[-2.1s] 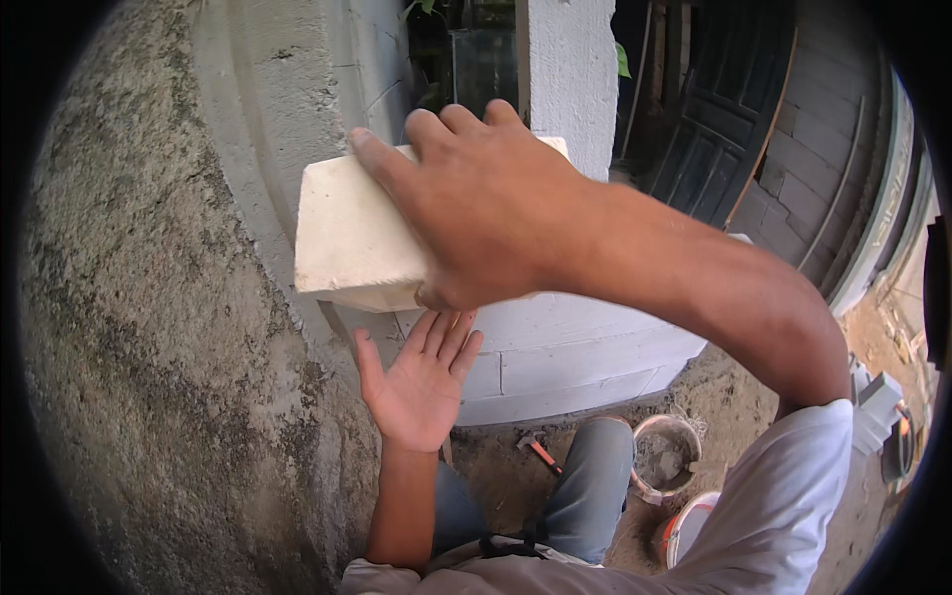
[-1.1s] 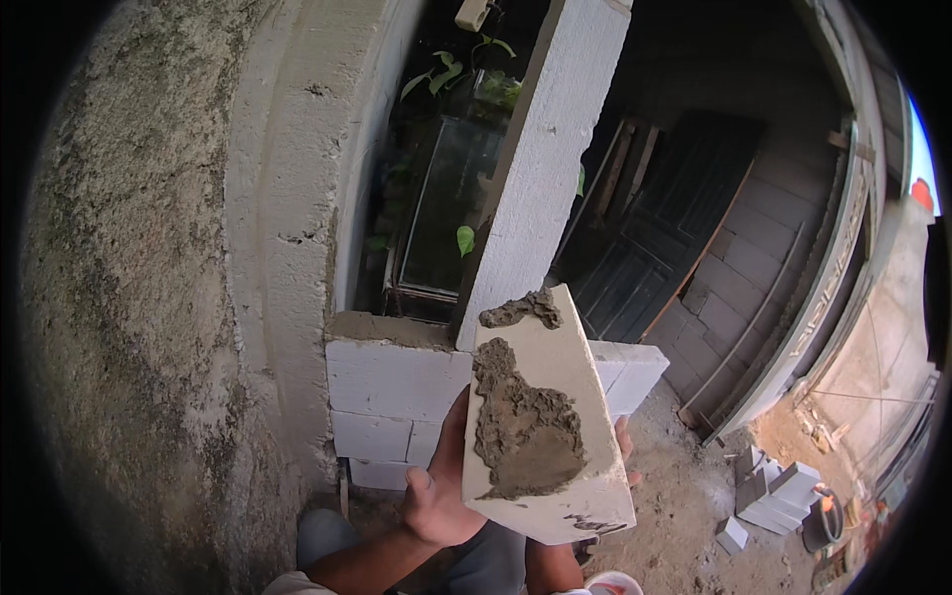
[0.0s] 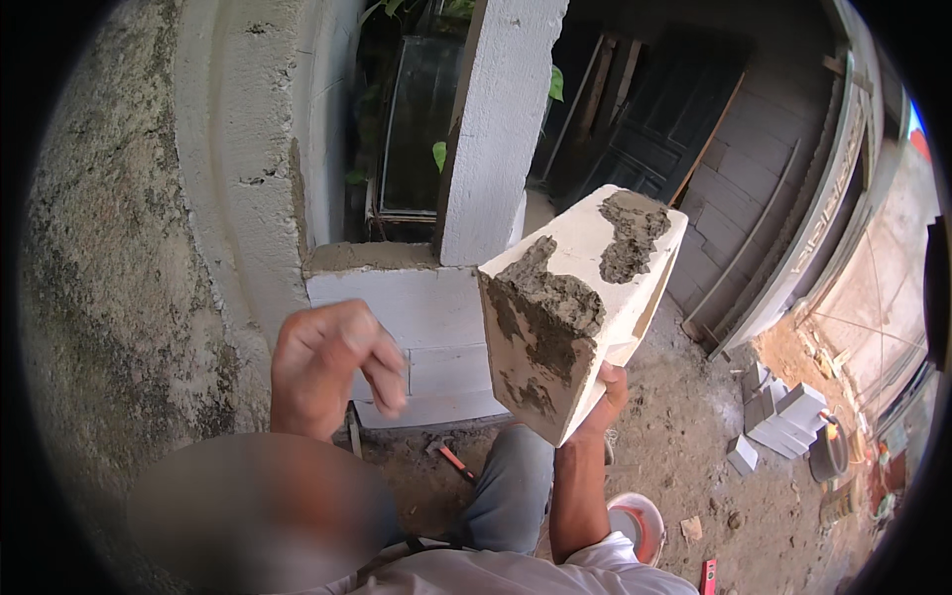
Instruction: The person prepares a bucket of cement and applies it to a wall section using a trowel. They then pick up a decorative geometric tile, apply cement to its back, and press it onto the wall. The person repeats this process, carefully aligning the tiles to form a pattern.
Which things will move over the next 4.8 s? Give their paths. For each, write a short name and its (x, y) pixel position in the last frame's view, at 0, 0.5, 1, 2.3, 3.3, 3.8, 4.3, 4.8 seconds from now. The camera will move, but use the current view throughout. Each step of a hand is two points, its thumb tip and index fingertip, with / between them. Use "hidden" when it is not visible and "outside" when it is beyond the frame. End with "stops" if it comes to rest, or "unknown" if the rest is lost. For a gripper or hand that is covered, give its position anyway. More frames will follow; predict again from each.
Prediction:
cream geometric decorative block: (577, 305) (509, 361) (501, 397) (345, 202) (392, 355) (437, 415) (423, 433) (424, 438)
wooden-handled trowel: (613, 459) (613, 459) (613, 459) (613, 459) (613, 459) (606, 470) (606, 464) (575, 320)
left hand: (369, 333)/(400, 349) (408, 392)/(407, 388) (406, 340)/(475, 361) (178, 40)/(253, 45) (289, 282)/(335, 290) (378, 372)/(398, 371) (373, 385)/(388, 392) (392, 408)/(402, 412)
right hand: (603, 368)/(584, 324) (498, 381)/(431, 387) (501, 377)/(452, 379) (383, 135)/(344, 92) (539, 285)/(548, 263) (619, 479)/(623, 472) (612, 486)/(616, 488) (598, 421)/(604, 396)

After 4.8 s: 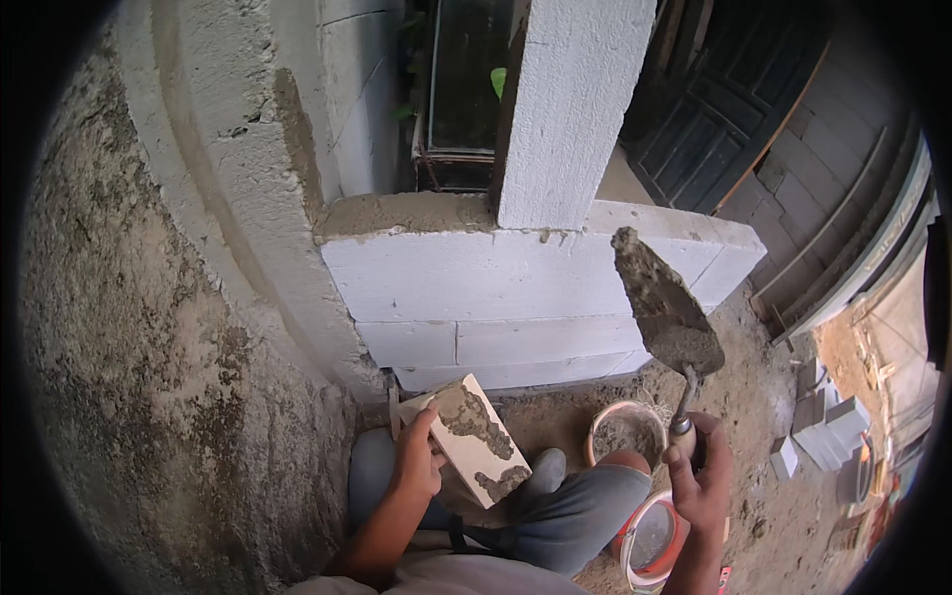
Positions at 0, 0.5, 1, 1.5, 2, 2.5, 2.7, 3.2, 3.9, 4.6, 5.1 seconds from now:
cream geometric decorative block: (466, 439) (462, 445) (456, 439) (444, 440) (464, 441) (462, 444) (463, 445) (445, 437) (459, 431) (443, 443) (453, 440)
wooden-handled trowel: (678, 339) (493, 297) (490, 337) (448, 378) (639, 221) (438, 75) (640, 126) (650, 423) (645, 457) (456, 346) (405, 264)
left hand: (430, 406)/(441, 403) (429, 408)/(441, 406) (415, 407)/(432, 405) (413, 412)/(425, 408) (434, 407)/(448, 406) (431, 412)/(444, 410) (436, 410)/(452, 406) (384, 396)/(407, 396) (404, 384)/(425, 388) (429, 408)/(443, 404) (419, 402)/(437, 401)
right hand: (673, 455)/(685, 426) (517, 398)/(535, 350) (503, 448)/(505, 394) (510, 415)/(466, 422) (671, 351)/(702, 291) (740, 142)/(694, 70) (903, 301)/(865, 158) (664, 432)/(668, 427) (629, 488)/(639, 485) (402, 400)/(429, 366) (409, 265)/(423, 276)

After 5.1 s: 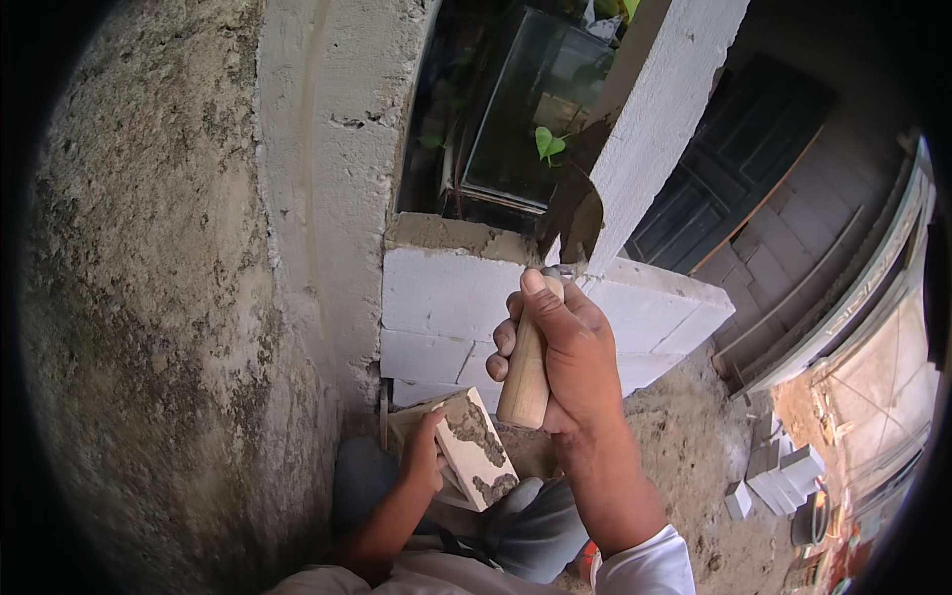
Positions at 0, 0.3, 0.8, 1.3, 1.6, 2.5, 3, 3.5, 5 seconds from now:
cream geometric decorative block: (463, 446) (457, 445) (489, 435) (543, 373) (589, 307) (472, 167) (476, 152) (470, 153) (496, 183)
wooden-handled trowel: (558, 271) (613, 271) (607, 464) (600, 505) stops
left hand: (439, 408)/(448, 411) (432, 409)/(442, 411) (445, 393)/(461, 394) (477, 355)/(510, 321) (463, 180)/(532, 145) (449, 252)/(451, 261) (453, 234)/(455, 250) (458, 229)/(453, 262) (486, 251)/(476, 263)
right hand: (533, 274)/(524, 286) (609, 291)/(576, 279) (615, 517)/(617, 514) (550, 425)/(581, 294) (578, 282)/(573, 102) (474, 143)/(433, 36) (488, 125)/(448, 20) (484, 132)/(445, 45) (522, 140)/(481, 57)

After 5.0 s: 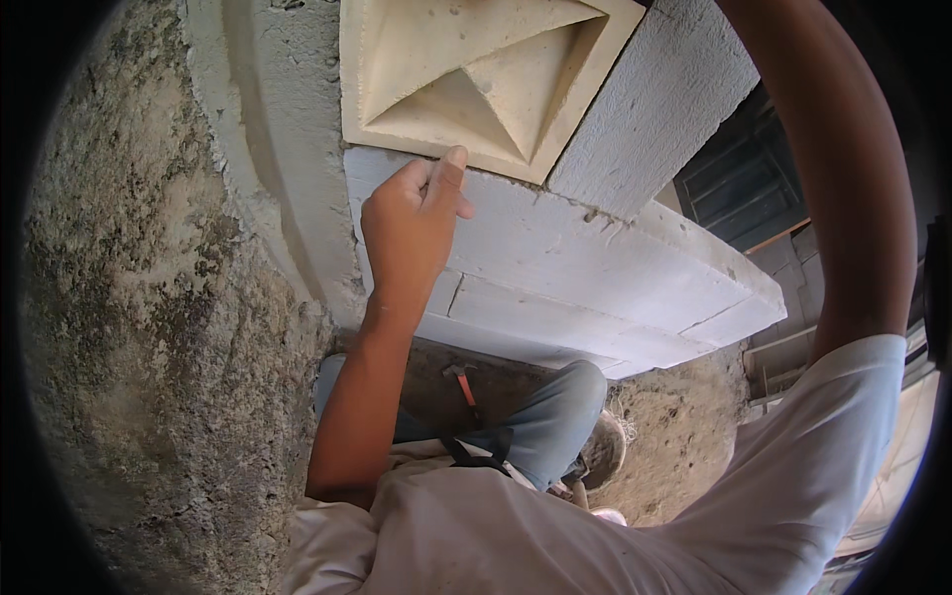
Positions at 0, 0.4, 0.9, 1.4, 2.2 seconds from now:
left hand: (461, 158)/(453, 173) (482, 177)/(478, 151) (492, 177)/(495, 160) (345, 125)/(338, 110) (352, 121)/(345, 113)

